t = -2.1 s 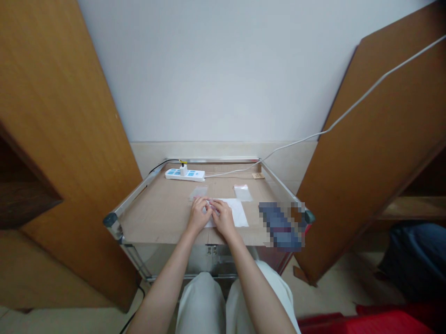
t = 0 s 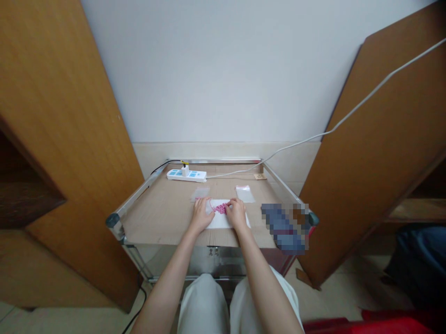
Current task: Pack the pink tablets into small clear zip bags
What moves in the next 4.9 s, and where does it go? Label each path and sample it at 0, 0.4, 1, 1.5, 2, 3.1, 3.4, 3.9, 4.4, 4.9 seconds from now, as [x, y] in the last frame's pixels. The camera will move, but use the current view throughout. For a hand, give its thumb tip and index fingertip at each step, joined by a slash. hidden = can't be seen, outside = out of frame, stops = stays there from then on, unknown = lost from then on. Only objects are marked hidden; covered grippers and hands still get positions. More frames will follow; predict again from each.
right hand: [228, 206]/[226, 206] [225, 201]/[223, 201] [226, 205]/[224, 205] [226, 207]/[225, 207] [218, 205]/[217, 204] [230, 209]/[230, 210] [221, 204]/[220, 207] [232, 208]/[231, 209] [229, 205]/[228, 206] [228, 203]/[226, 206]

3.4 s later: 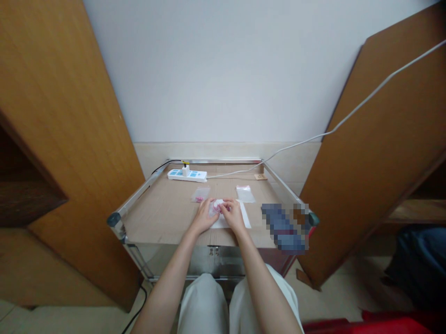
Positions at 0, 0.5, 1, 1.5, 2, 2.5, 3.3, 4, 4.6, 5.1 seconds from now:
right hand: [222, 204]/[220, 207] [232, 208]/[231, 209] [229, 205]/[228, 206] [229, 203]/[227, 206] [231, 208]/[230, 209] [224, 205]/[224, 205] [230, 207]/[227, 205] [226, 202]/[225, 202] [230, 209]/[227, 205] [234, 207]/[231, 207]

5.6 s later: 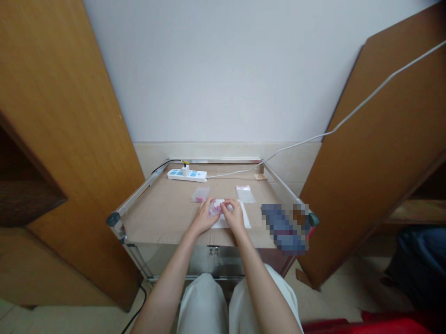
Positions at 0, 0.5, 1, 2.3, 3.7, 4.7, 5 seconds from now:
small clear zip bag: [214, 209] [213, 208] [213, 207] [217, 214] [215, 216] [216, 220] [215, 221]
left hand: [217, 214]/[216, 200] [217, 211]/[212, 197] [218, 211]/[210, 196] [212, 204]/[211, 204] [214, 207]/[212, 206] stops

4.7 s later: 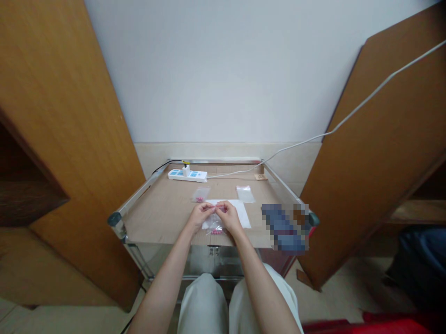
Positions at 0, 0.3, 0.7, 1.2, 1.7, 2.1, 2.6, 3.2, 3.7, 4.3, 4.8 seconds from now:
small clear zip bag: [215, 220] [215, 221] [215, 220] [214, 221] [215, 219] [216, 216] [214, 215] [219, 200] [211, 197] [203, 190] [201, 193]
left hand: [215, 210]/[215, 208] [215, 209]/[215, 208] [214, 208]/[213, 208] [215, 209]/[214, 209] [214, 207]/[213, 206] [211, 205]/[212, 205] [207, 203]/[210, 204] [216, 209]/[207, 198] [214, 209]/[209, 199] [208, 195]/[201, 190] [205, 196]/[204, 194]
right hand: [216, 209]/[216, 207] [217, 208]/[217, 207] [221, 207]/[221, 208] [218, 209]/[218, 208] [219, 206]/[221, 208] [222, 203]/[222, 206] [222, 204]/[218, 210] [227, 200]/[225, 194] [223, 202]/[220, 194] [222, 203]/[222, 196] [229, 202]/[229, 197]

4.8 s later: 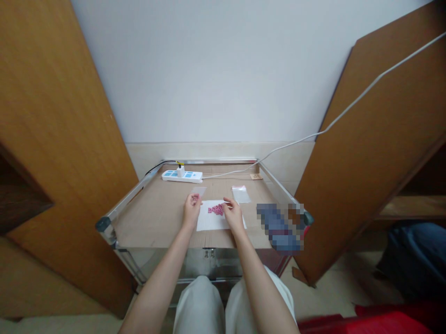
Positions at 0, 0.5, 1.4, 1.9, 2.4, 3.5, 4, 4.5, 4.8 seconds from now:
small clear zip bag: hidden [238, 193] [225, 189] [211, 200] [205, 206] stops
left hand: [200, 198]/[199, 196] [202, 200]/[202, 201] [201, 198]/[205, 201] [202, 202]/[202, 201] [197, 202]/[198, 203] [203, 205]/[204, 207] [204, 204]/[206, 209] [205, 208]/[206, 211] [205, 209]/[205, 212]
right hand: [224, 203]/[224, 198] [235, 198]/[241, 195] [226, 193]/[223, 192] [212, 210]/[211, 204] [216, 205]/[212, 207] [209, 211]/[205, 209] [209, 209]/[206, 210] [211, 210]/[210, 214] [212, 211]/[211, 215]

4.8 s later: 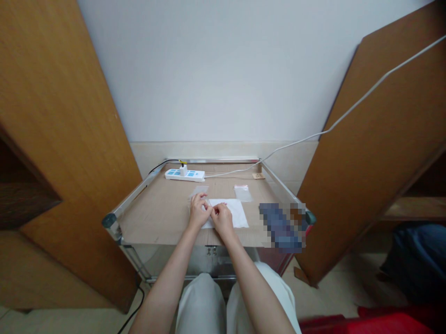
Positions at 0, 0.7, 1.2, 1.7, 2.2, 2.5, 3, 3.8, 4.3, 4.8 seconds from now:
left hand: [207, 207]/[208, 210] [210, 207]/[211, 211] [212, 210]/[216, 195] [212, 213]/[217, 198] [213, 212]/[216, 200] [212, 211]/[215, 199] stops
right hand: [214, 209]/[213, 213] [216, 210]/[210, 206] [214, 209]/[214, 199] [218, 207]/[213, 203] [220, 207]/[213, 202] [225, 205]/[218, 204] [228, 208]/[226, 207] [225, 203]/[223, 203] stops

